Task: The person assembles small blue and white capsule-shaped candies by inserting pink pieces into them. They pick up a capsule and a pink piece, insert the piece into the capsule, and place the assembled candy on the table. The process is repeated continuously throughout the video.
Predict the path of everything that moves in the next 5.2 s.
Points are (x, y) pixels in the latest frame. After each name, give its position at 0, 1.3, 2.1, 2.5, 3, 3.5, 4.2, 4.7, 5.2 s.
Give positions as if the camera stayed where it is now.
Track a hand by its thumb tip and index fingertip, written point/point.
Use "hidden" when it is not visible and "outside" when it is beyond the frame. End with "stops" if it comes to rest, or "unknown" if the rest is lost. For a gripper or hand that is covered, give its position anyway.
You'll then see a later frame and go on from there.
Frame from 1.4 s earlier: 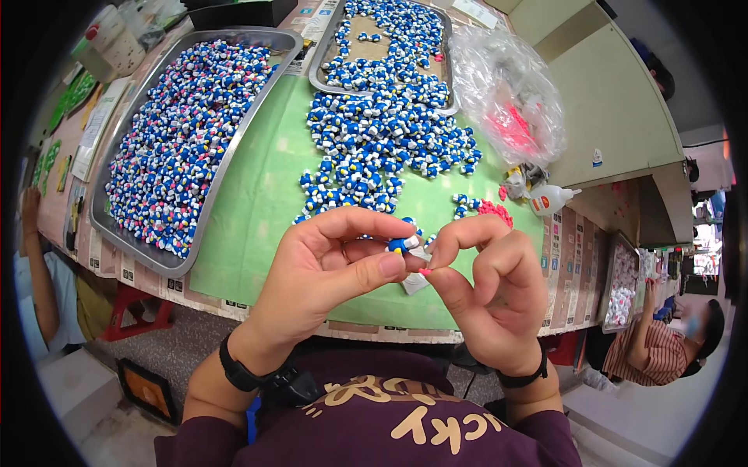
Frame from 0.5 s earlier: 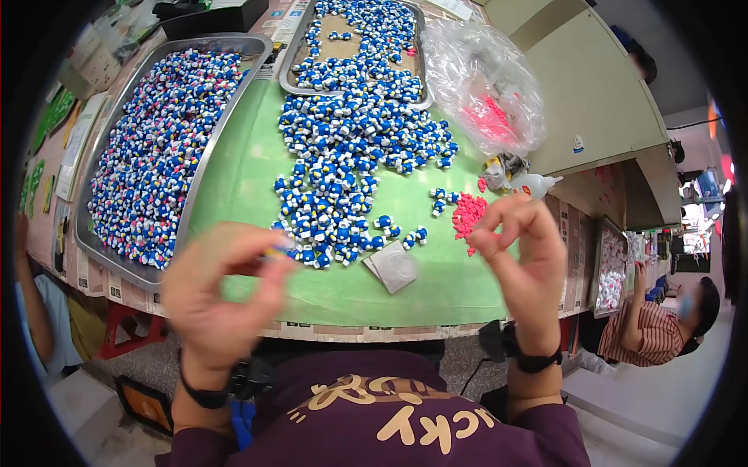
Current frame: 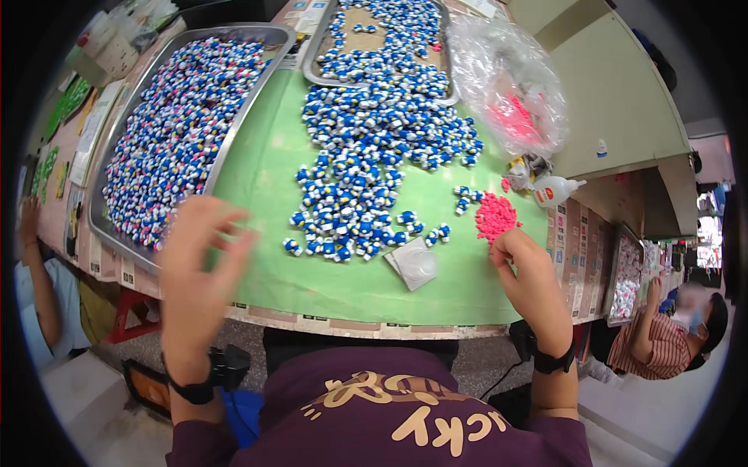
blue and white capsule candy: (292, 246) (392, 291) (407, 249) (421, 254) (159, 195) hidden hidden hidden hidden
small pink piece: hidden (435, 303) (442, 267) (423, 266) hidden hidden hidden hidden hidden
left hand: (238, 236)/(234, 215) (420, 306)/(430, 301) (392, 271)/(395, 234) (410, 281)/(413, 255) (166, 202)/(159, 193) (313, 262)/(311, 242) (364, 283)/(380, 259) (435, 316)/(446, 304) (415, 305)/(433, 296)
right hand: (501, 260)/(505, 254) (456, 327)/(455, 323) (451, 271)/(481, 278) (428, 267)/(457, 279) (509, 244)/(518, 243) (500, 254)/(503, 248) (493, 265)/(497, 264) (463, 307)/(486, 308) (449, 303)/(473, 295)

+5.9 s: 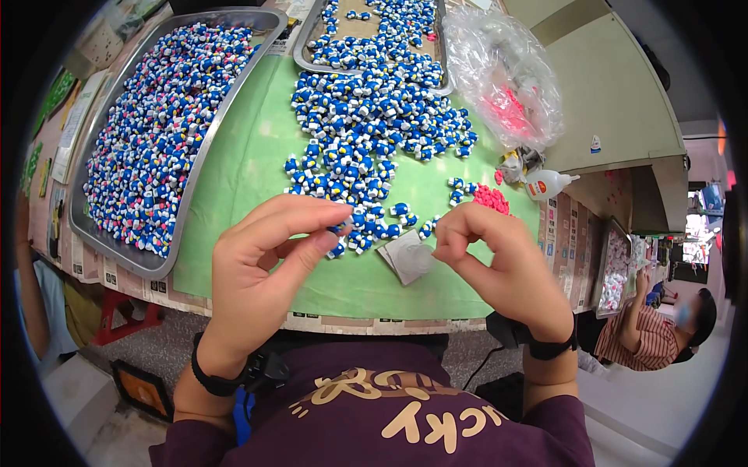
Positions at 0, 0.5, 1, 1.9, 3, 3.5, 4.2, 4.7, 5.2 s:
blue and white capsule candy: (342, 228) (418, 242) (372, 256) hidden hidden hidden hidden hidden hidden
blue and white capsule candy: hidden hidden hidden (320, 249) hidden (353, 245) (409, 253) (415, 262) (149, 192)
small pink piece: hidden hidden hidden hidden (440, 303) (436, 291) (429, 272) hidden hidden
left hand: (329, 241)/(340, 210) (404, 269)/(409, 233) (345, 266)/(345, 257) (323, 262)/(321, 242) (417, 305)/(432, 299) (348, 257)/(363, 226) (402, 278)/(395, 244) (405, 286)/(408, 275) (152, 205)/(141, 197)
right hand: (453, 251)/(459, 248) (439, 256)/(472, 268) (449, 249)/(484, 248) (493, 253)/(497, 247) (450, 303)/(473, 306) (455, 254)/(458, 252) (439, 276)/(491, 284) (422, 276)/(464, 277) (511, 249)/(523, 249)

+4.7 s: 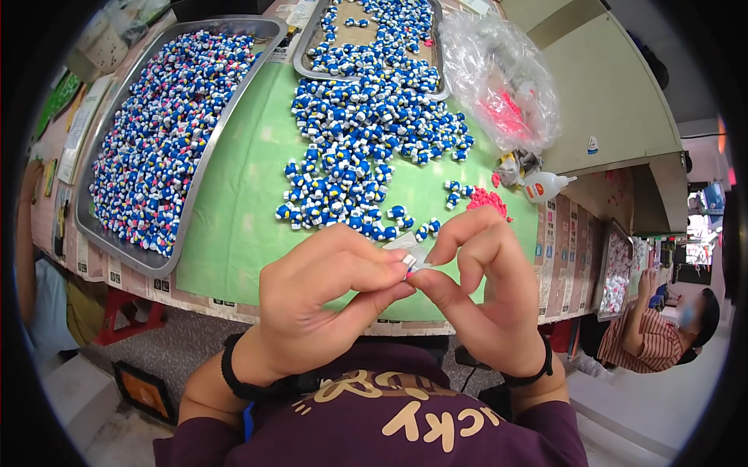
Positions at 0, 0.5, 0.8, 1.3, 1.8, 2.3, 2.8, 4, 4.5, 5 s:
blue and white capsule candy: (409, 262) (155, 193) hidden hidden hidden hidden hidden hidden hidden hidden
blue and white capsule candy: hidden (335, 248) (335, 248) hidden hidden hidden (381, 235) (417, 247) (167, 204) hidden
small pink piece: hidden hidden hidden hidden hidden (433, 275) (440, 257) hidden hidden hidden
left hand: (400, 285)/(401, 274) (158, 206)/(147, 198) (228, 210)/(223, 195) (331, 266)/(339, 256) (423, 294)/(439, 282) (411, 281)/(424, 267) (375, 253)/(390, 222) (405, 278)/(401, 255) (172, 210)/(157, 203) (289, 236)/(295, 208)
right hand: (416, 275)/(456, 276) (509, 251)/(521, 251) (503, 249)/(509, 245) (489, 259)/(508, 265) (447, 294)/(477, 309) (445, 277)/(473, 288) (452, 262)/(470, 262) (421, 261)/(460, 280) (515, 246)/(528, 244) (504, 249)/(507, 247)

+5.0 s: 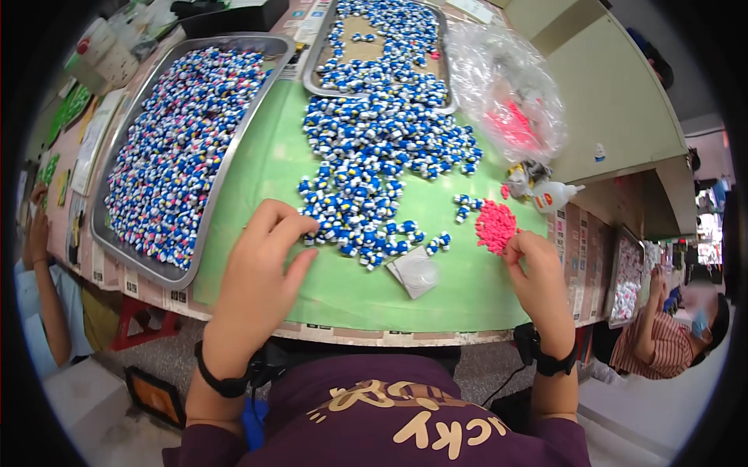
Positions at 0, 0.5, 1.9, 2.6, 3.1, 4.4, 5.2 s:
blue and white capsule candy: (294, 226) (292, 224) (282, 234) (276, 236) (300, 250) (300, 254) (298, 248)
left hand: (303, 251)/(308, 224) (294, 242)/(291, 218) (283, 242)/(290, 218) (279, 244)/(283, 224) (304, 257)/(295, 234) (298, 262)/(293, 248) (300, 256)/(301, 240)
right hand: (513, 259)/(515, 257) (505, 264)/(508, 259) (514, 260)/(518, 254) (528, 205)/(530, 201) (522, 232)/(525, 229) (511, 202)/(500, 197) (512, 245)/(505, 243)

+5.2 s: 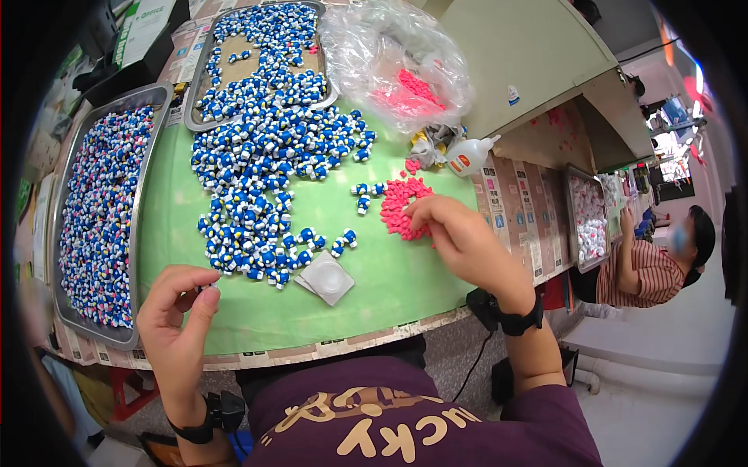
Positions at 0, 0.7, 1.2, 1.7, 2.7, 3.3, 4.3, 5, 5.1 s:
blue and white capsule candy: (208, 286) (200, 284) (211, 286) (211, 288) (211, 286) (212, 291) hidden (281, 299) (283, 297)
small pink piece: hidden hidden hidden hidden hidden hidden (349, 344) (342, 319) (341, 315)
left hand: (212, 293)/(209, 277) (204, 293)/(200, 269) (210, 295)/(207, 274) (213, 298)/(208, 276) (209, 297)/(207, 274) (216, 300)/(213, 279) (336, 350)/(344, 339) (283, 313)/(284, 279) (286, 314)/(287, 281)
right hand: (435, 221)/(425, 221) (425, 238)/(419, 231) (405, 224)/(401, 220) (398, 222)/(395, 218) (440, 164)/(440, 158) (382, 243)/(378, 238) (370, 342)/(378, 344) (365, 266)/(355, 267) (364, 266)/(361, 267)

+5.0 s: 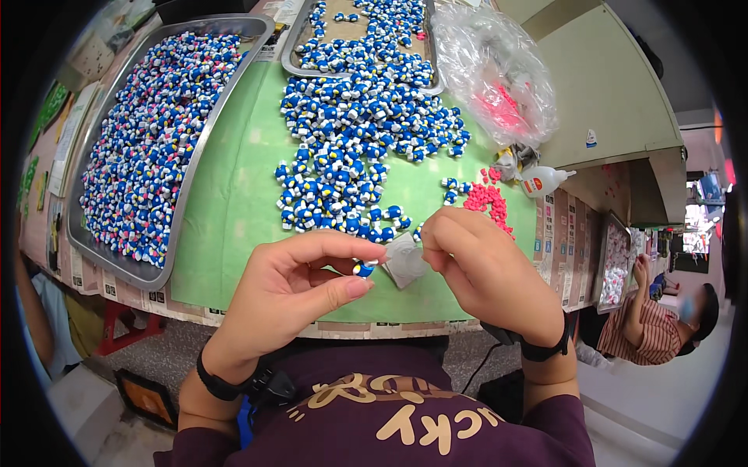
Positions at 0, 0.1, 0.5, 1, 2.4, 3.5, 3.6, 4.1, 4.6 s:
blue and white capsule candy: (363, 270) (367, 268) (388, 264) (389, 250) hidden hidden hidden hidden hidden
blue and white capsule candy: hidden hidden hidden hidden hidden (360, 278) (360, 274) (357, 260) (355, 245)
small pink piece: (435, 302) (436, 298) (440, 280) (398, 260) hidden hidden hidden hidden hidden
left hand: (362, 285)/(371, 250) (366, 287)/(375, 253) (379, 279)/(389, 251) (374, 270)/(380, 240) (314, 255)/(316, 230) (367, 288)/(375, 272) (411, 308)/(418, 298) (422, 305)/(431, 300) (353, 263)/(364, 230)
right hand: (446, 257)/(444, 255) (448, 256)/(453, 256) (446, 279)/(478, 287) (407, 263)/(440, 277) (470, 246)/(472, 242) (469, 272)/(473, 269) (455, 306)/(466, 305) (448, 300)/(483, 295) (451, 257)/(443, 258)

